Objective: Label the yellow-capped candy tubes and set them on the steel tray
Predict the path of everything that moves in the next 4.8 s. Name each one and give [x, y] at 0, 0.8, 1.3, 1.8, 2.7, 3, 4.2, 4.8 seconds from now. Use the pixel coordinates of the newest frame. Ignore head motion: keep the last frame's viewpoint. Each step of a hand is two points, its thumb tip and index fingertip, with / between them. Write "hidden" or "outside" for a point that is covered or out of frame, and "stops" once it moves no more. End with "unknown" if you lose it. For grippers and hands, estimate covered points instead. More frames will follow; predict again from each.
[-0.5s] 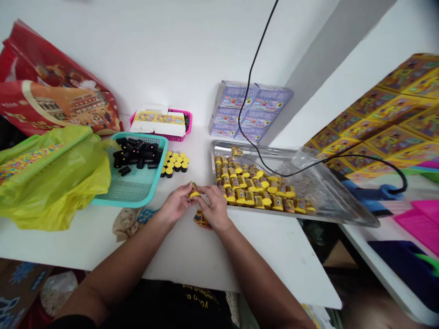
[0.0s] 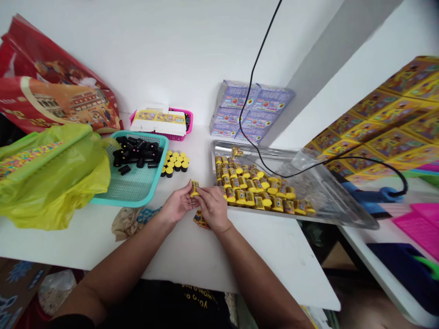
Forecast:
right hand: [198, 196]/[194, 189] [199, 198]/[195, 196] [200, 197]/[197, 192] [199, 197]/[195, 191] [199, 197]/[195, 193] [201, 195]/[199, 190] [202, 197]/[201, 195] [202, 196]/[202, 195]

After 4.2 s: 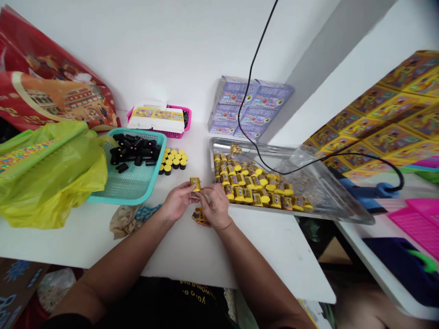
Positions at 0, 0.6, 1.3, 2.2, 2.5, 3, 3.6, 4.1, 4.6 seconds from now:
yellow-capped candy tube with label: [195, 185] [194, 184] [195, 189] [194, 189] [198, 186] [197, 190] [194, 196] [193, 198] [194, 192]
left hand: [197, 186]/[199, 184] [195, 184]/[195, 178] [193, 184]/[192, 188] [199, 189]/[190, 186] [193, 182]/[188, 188] [199, 190]/[196, 183] [198, 188]/[191, 191] [196, 185]/[190, 191] [194, 182]/[192, 186]

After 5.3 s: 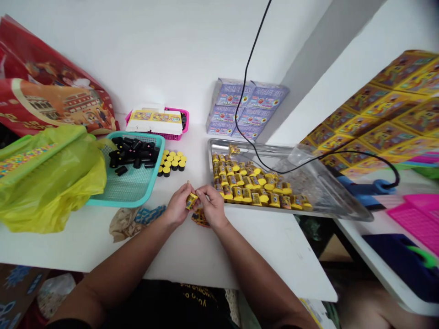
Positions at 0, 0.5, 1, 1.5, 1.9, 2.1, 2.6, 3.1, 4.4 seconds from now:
yellow-capped candy tube with label: [191, 200] [191, 196] [191, 197] [192, 201] [187, 198] [186, 199] [196, 190] [197, 191] [194, 199]
left hand: [191, 182]/[192, 193] [191, 182]/[192, 190] [191, 181]/[189, 191] [194, 183]/[194, 194] [186, 178]/[187, 190] [186, 178]/[187, 191] [195, 185]/[194, 187] [197, 187]/[198, 182] [198, 188]/[191, 191]
right hand: [199, 191]/[197, 197] [192, 197]/[194, 189] [190, 197]/[191, 192] [199, 190]/[196, 197] [182, 208]/[185, 191] [185, 207]/[184, 194] [196, 198]/[199, 184] [204, 188]/[199, 185] [201, 192]/[197, 195]

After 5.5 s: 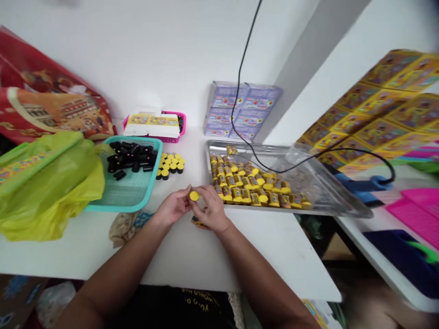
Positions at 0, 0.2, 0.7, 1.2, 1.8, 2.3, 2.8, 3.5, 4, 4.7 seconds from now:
left hand: [191, 185]/[193, 190] [189, 186]/[189, 187] [189, 186]/[190, 189] [190, 186]/[192, 190] [192, 188]/[193, 193] [190, 187]/[194, 189] [190, 187]/[195, 186] [190, 188]/[194, 188] [189, 190]/[195, 187] [195, 196]/[199, 193]
right hand: [194, 201]/[192, 189] [195, 195]/[192, 188] [194, 196]/[189, 190] [195, 195]/[192, 188] [198, 196]/[192, 194] [194, 196]/[190, 188] [195, 194]/[193, 188] [194, 195]/[194, 192] [196, 197]/[196, 200] [196, 199]/[197, 193]

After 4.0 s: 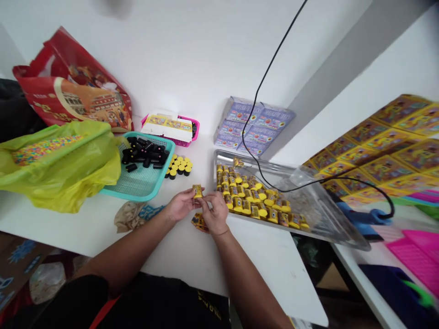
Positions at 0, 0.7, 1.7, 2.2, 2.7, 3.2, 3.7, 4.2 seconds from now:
yellow-capped candy tube with label: [198, 192] [199, 194] [263, 186] hidden hidden hidden hidden hidden
yellow printed label sleeve: hidden hidden hidden hidden hidden [203, 215] [199, 212] [190, 202]
pile of printed label sleeves: [200, 223] [200, 223] [200, 223] [200, 223] [209, 220] [204, 224] stops
left hand: [196, 190]/[202, 189] [202, 197]/[206, 195] [205, 204]/[197, 207] [159, 216]/[160, 213] [201, 220]/[194, 214] [204, 216]/[198, 217] [200, 214]/[195, 216] [193, 198]/[187, 203]
right hand: [202, 198]/[202, 201] [202, 200]/[204, 195] [262, 186]/[264, 183] [256, 199]/[255, 197] [226, 219]/[224, 219] [215, 219]/[215, 213] [204, 213]/[206, 207] [201, 205]/[200, 205]

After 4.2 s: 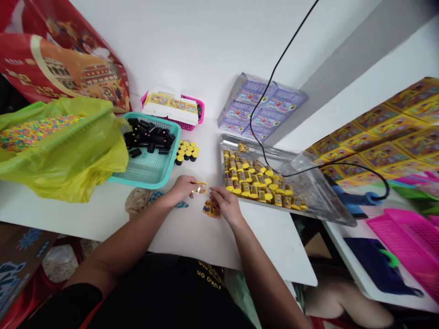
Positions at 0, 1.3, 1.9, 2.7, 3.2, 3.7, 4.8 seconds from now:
yellow-capped black candy tube: [194, 156] [194, 156] [200, 159] [212, 182] [213, 182] [213, 183] [209, 186]
yellow printed label sleeve: [200, 188] [196, 180] [199, 179] [204, 186] [206, 189] stops
left hand: [204, 185]/[197, 190] [202, 176]/[193, 182] [201, 182]/[194, 183] [209, 189]/[206, 186] [213, 192]/[208, 188] [212, 186]/[209, 190] [210, 183]/[206, 188]
right hand: [212, 191]/[210, 191] [213, 174]/[211, 171] [201, 158]/[204, 156] [214, 182]/[216, 179] [213, 182]/[215, 178] [213, 178]/[218, 180] [211, 184]/[209, 180]

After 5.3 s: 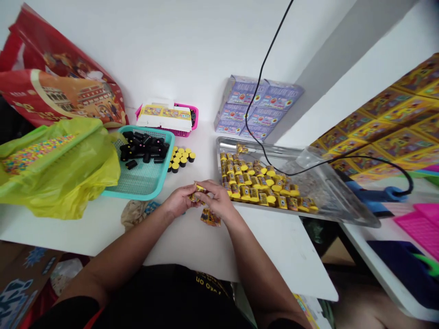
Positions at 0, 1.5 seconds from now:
yellow printed label sleeve: [196, 196] [194, 185]
left hand: [198, 186]/[202, 189] [192, 178]/[196, 183]

